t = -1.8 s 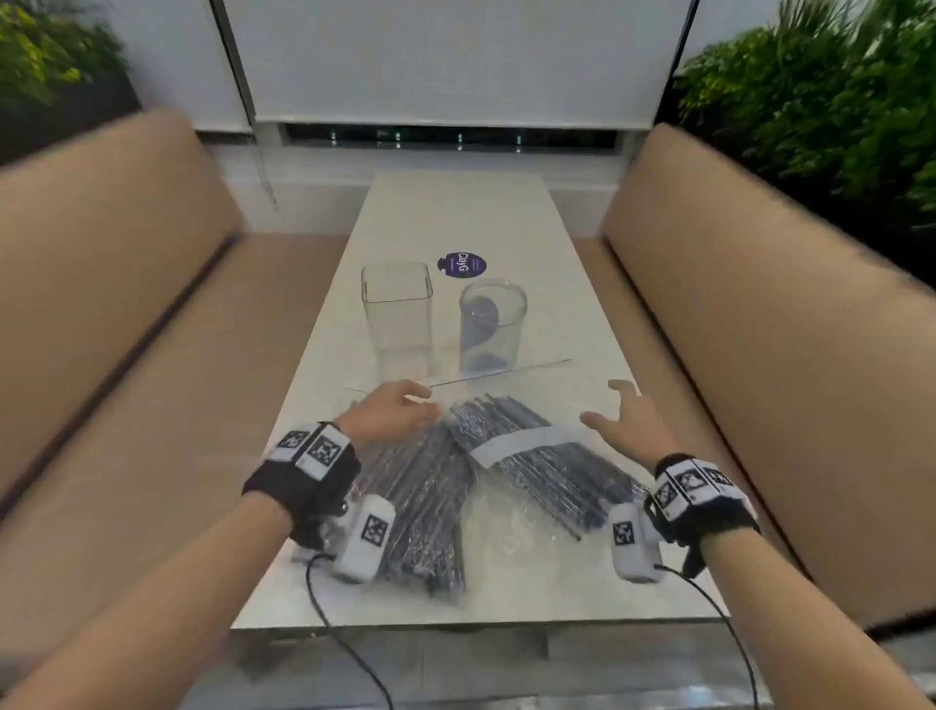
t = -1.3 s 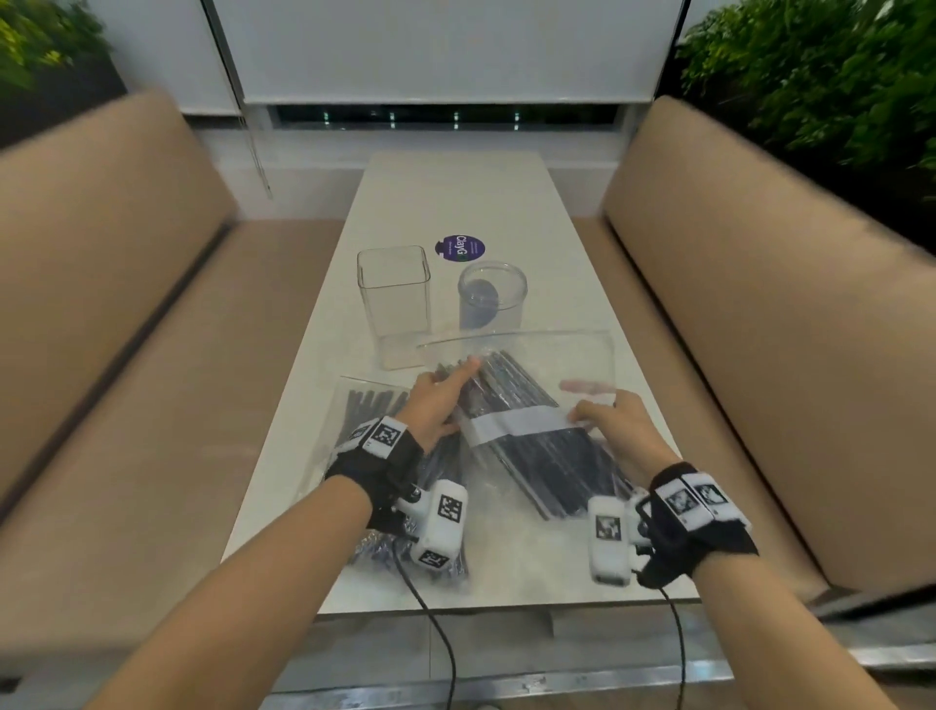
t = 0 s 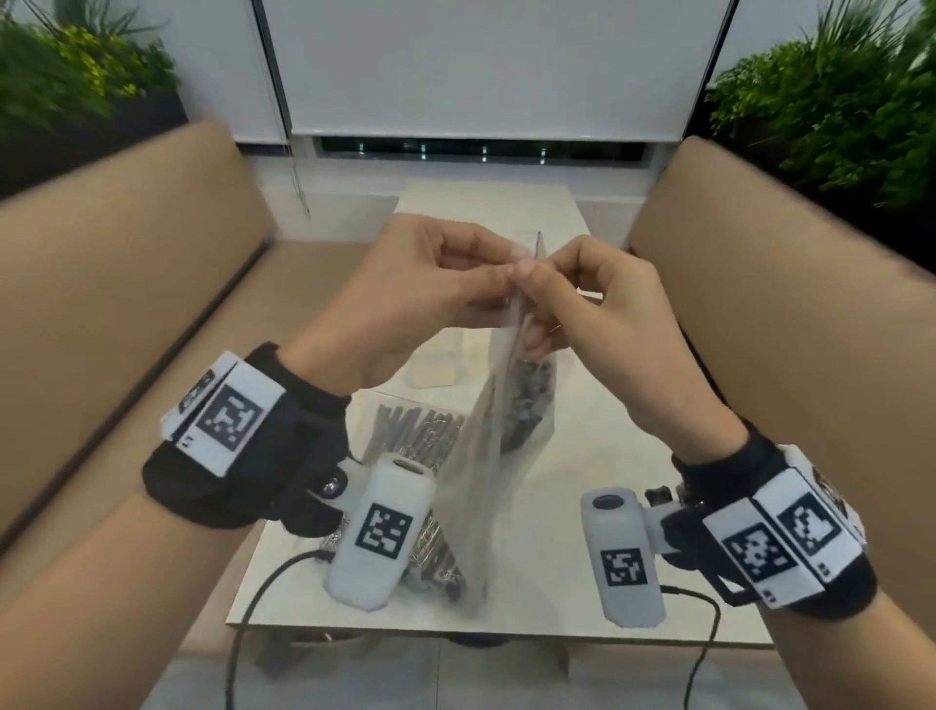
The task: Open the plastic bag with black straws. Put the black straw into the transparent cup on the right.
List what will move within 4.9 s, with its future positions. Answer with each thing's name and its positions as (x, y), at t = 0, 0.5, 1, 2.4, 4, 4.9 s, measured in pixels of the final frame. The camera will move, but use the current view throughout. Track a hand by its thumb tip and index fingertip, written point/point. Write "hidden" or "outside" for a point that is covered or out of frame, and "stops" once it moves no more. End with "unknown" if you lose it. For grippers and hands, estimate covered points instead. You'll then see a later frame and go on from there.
clear zip bag of black straws: (497, 425) (504, 467) (502, 425) (544, 453) (629, 414) (618, 457)
bundle of black straws: (524, 403) (520, 431) (516, 411) (541, 448) (629, 410) (652, 422)
left hand: (522, 275)/(529, 271) (535, 306)/(528, 300) (490, 332)/(506, 303) (487, 457)/(523, 356) (573, 365)/(592, 364) (621, 423)/(622, 400)
right hand: (520, 264)/(532, 298) (525, 274)/(548, 310) (564, 314)/(590, 323) (660, 372)/(668, 362) (688, 396)/(662, 411) (686, 413)/(661, 400)

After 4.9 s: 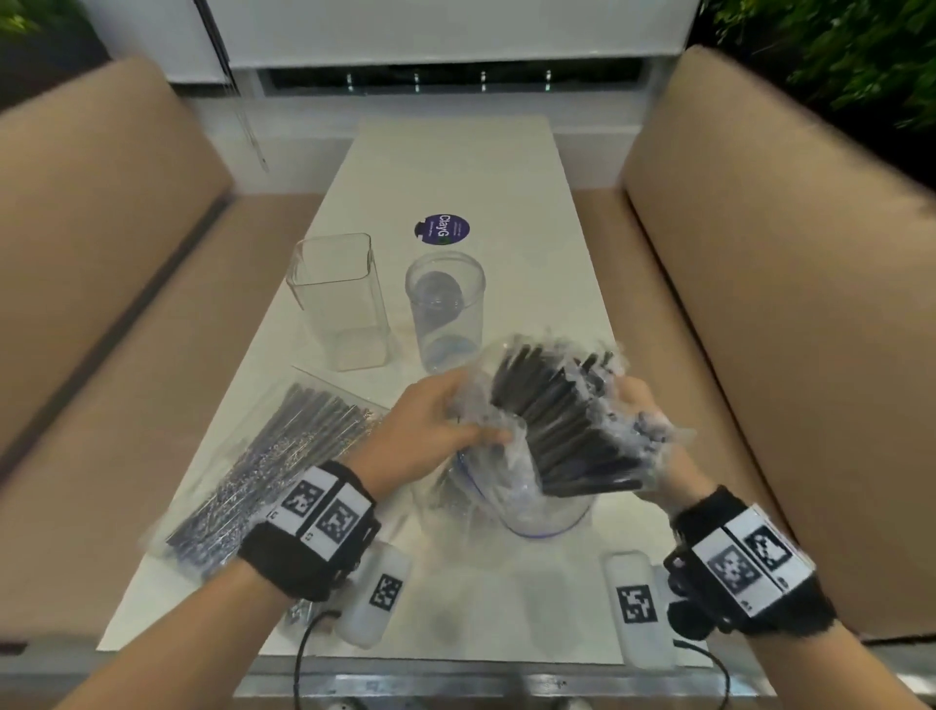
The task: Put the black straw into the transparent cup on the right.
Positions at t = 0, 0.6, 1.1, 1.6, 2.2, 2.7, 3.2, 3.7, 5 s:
clear zip bag of black straws: (519, 468) (504, 472) (505, 452) (516, 491) (486, 470) (468, 460) (466, 438) (437, 401) (338, 416)
bundle of black straws: (563, 425) (540, 416) (533, 413) (524, 435) (481, 383) (461, 380) (439, 368) (411, 326) (311, 342)
handful of black straws: hidden hidden hidden hidden hidden hidden (505, 274) (441, 180) (390, 227)
left hand: (516, 432)/(513, 407) (468, 336)/(463, 361) (422, 405)/(444, 370) (499, 464)/(494, 405) (486, 469)/(454, 366) (478, 431)/(451, 370) (463, 430)/(438, 358) (432, 369)/(417, 312) (336, 387)/(320, 328)
right hand: (603, 415)/(580, 396) (575, 381)/(558, 352) (564, 375)/(552, 368) (538, 396)/(542, 411) (506, 437)/(520, 396) (468, 346)/(480, 307) (548, 166)/(544, 187) (485, 23)/(473, 75) (459, 177)/(498, 155)

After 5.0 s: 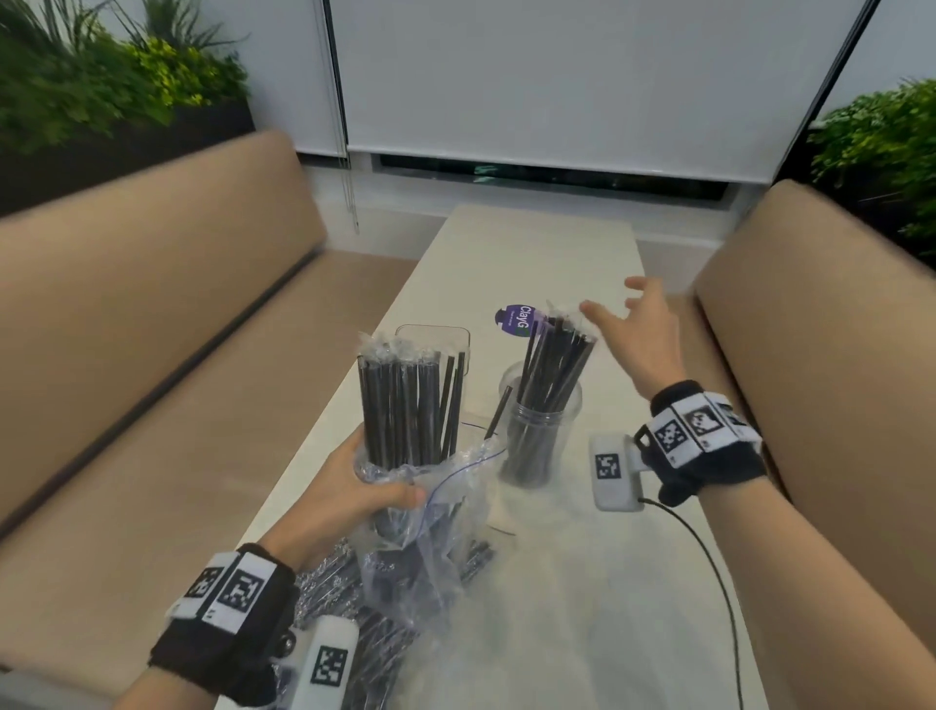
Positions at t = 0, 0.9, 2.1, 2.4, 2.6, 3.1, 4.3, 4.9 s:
clear zip bag of black straws: (424, 534) (514, 594) (499, 602) (475, 606) (462, 610) (452, 608) (619, 709) outside
bundle of black straws: (409, 447) (501, 491) (470, 502) (438, 514) (425, 519) (416, 517) (734, 458) hidden
handful of black straws: hidden (548, 450) (555, 404) (647, 229) (609, 229) (547, 396) stops
left hand: (429, 503)/(419, 430) (515, 552)/(514, 464) (504, 554)/(499, 492) (475, 557)/(471, 503) (458, 559)/(460, 500) (451, 559)/(449, 494) (620, 636)/(560, 546) unknown
right hand: (582, 302)/(621, 284) (522, 450)/(526, 456) (524, 400)/(524, 380) (643, 161)/(643, 160) (582, 188)/(608, 168) (576, 282)/(619, 256) (750, 393)/(734, 385) unknown

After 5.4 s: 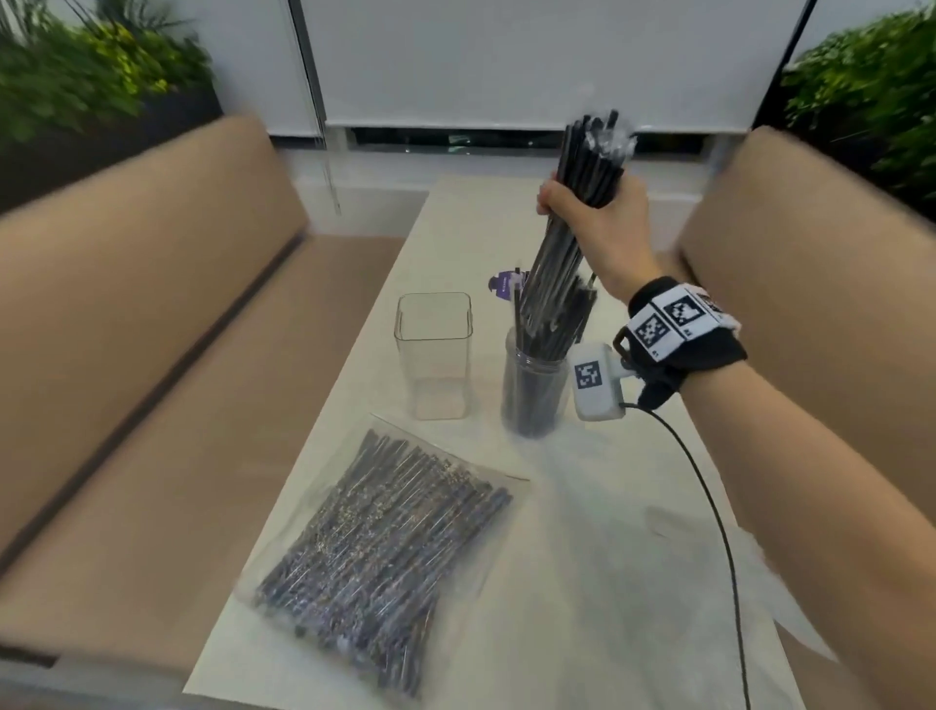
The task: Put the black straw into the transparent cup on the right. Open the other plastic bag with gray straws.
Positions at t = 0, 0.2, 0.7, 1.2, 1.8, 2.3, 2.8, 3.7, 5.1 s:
clear zip bag of black straws: (687, 593) (687, 593) (687, 593) (687, 593) (687, 593) (687, 593) (743, 597) (641, 464) (641, 464)
clear zip bag of gray straws: (380, 549) (380, 549) (380, 549) (380, 549) (380, 549) (380, 549) (380, 549) (380, 549) (317, 459)
bundle of gray straws: (380, 552) (380, 552) (380, 552) (380, 552) (380, 552) (380, 552) (380, 552) (380, 552) (310, 482)

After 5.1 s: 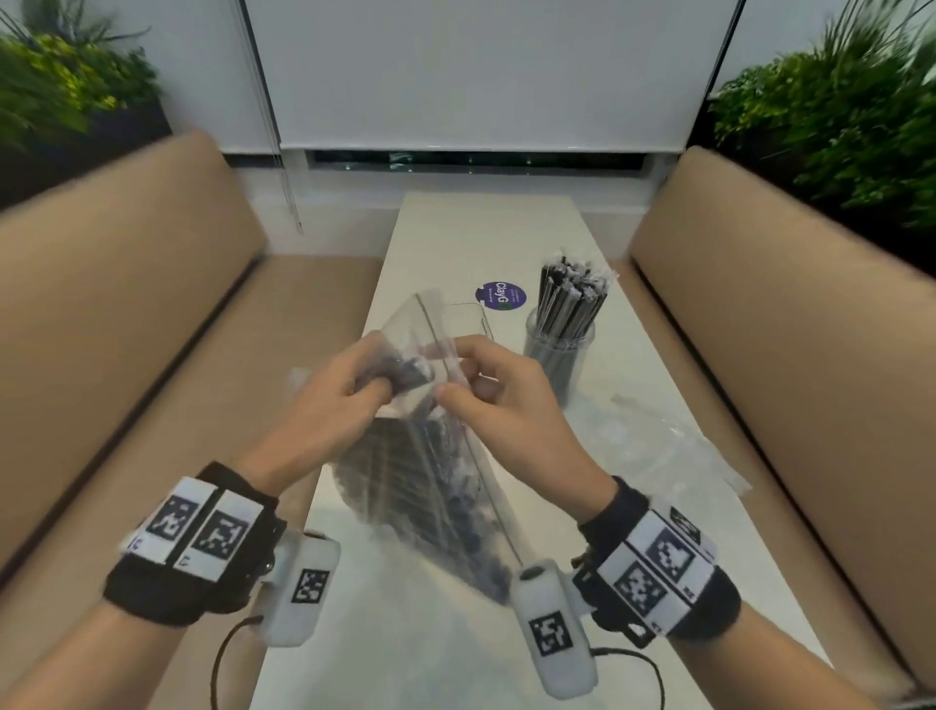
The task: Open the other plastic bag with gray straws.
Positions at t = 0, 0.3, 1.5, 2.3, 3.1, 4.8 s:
clear zip bag of gray straws: (427, 461) (450, 513) (461, 519) (443, 479) (429, 487) (473, 536)
bundle of gray straws: (424, 483) (450, 536) (461, 526) (445, 494) (430, 494) (486, 502)
left hand: (391, 387)/(405, 384) (430, 311)/(407, 334) (422, 406)/(450, 338) (378, 519)/(382, 383) (403, 524)/(386, 405) (422, 464)/(435, 483)
right hand: (438, 385)/(422, 352) (417, 403)/(412, 359) (442, 378)/(446, 341) (505, 439)/(492, 430) (511, 454)/(495, 462) (533, 515)/(504, 487)

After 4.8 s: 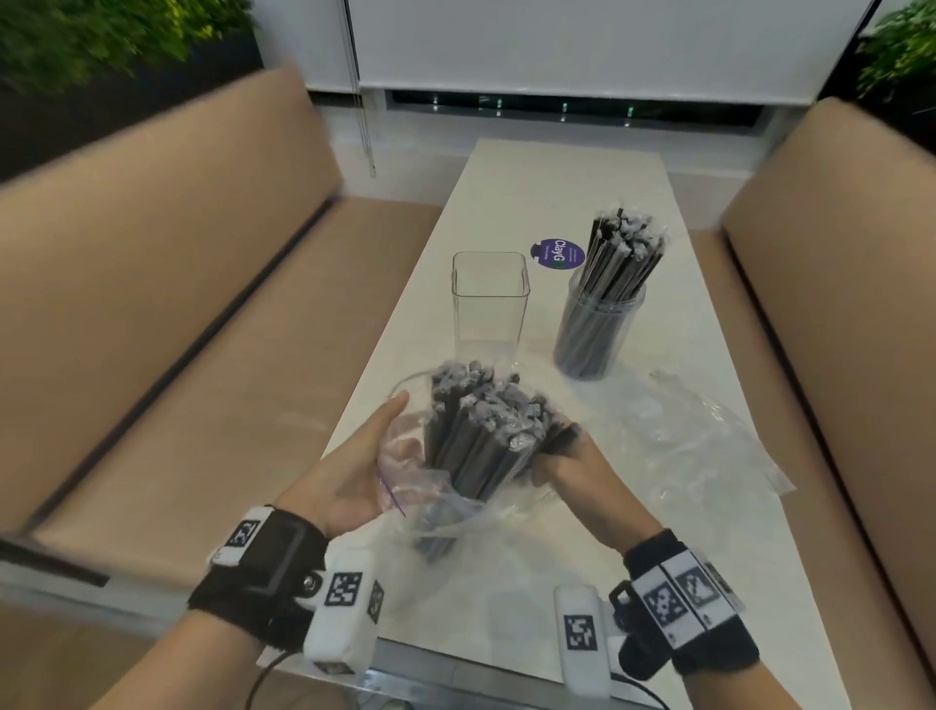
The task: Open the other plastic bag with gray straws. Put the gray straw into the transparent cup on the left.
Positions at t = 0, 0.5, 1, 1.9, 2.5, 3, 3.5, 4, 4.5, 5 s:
clear zip bag of gray straws: (461, 476) (461, 496) (421, 528) (440, 439) (427, 394) (398, 410) (382, 429) (409, 420) (426, 460) (433, 442)
bundle of gray straws: (480, 447) (488, 442) (443, 463) (425, 384) (415, 336) (403, 374) (385, 399) (404, 376) (413, 407) (398, 382)
handful of gray straws: hidden hidden hidden (415, 316) (394, 223) (506, 36) (467, 243) (398, 221) stops
handful of gray straws: hidden hidden hidden hidden hidden hidden hidden hidden (450, 413) (487, 330)
left hand: (425, 400)/(442, 423) (423, 458)/(432, 387) (427, 492)/(435, 414) (432, 410)/(421, 363) (439, 351)/(433, 298) (410, 378)/(409, 357) (387, 401)/(385, 368) (407, 395)/(399, 354) (422, 428)/(421, 386) (426, 412)/(416, 371)
right hand: (531, 470)/(502, 435) (494, 421)/(482, 409) (478, 470)/(473, 465) (465, 298)/(484, 301) (436, 248)/(446, 232) outside (486, 216)/(530, 207) (450, 263)/(469, 239) (427, 386)/(430, 365) (476, 290)/(483, 264)

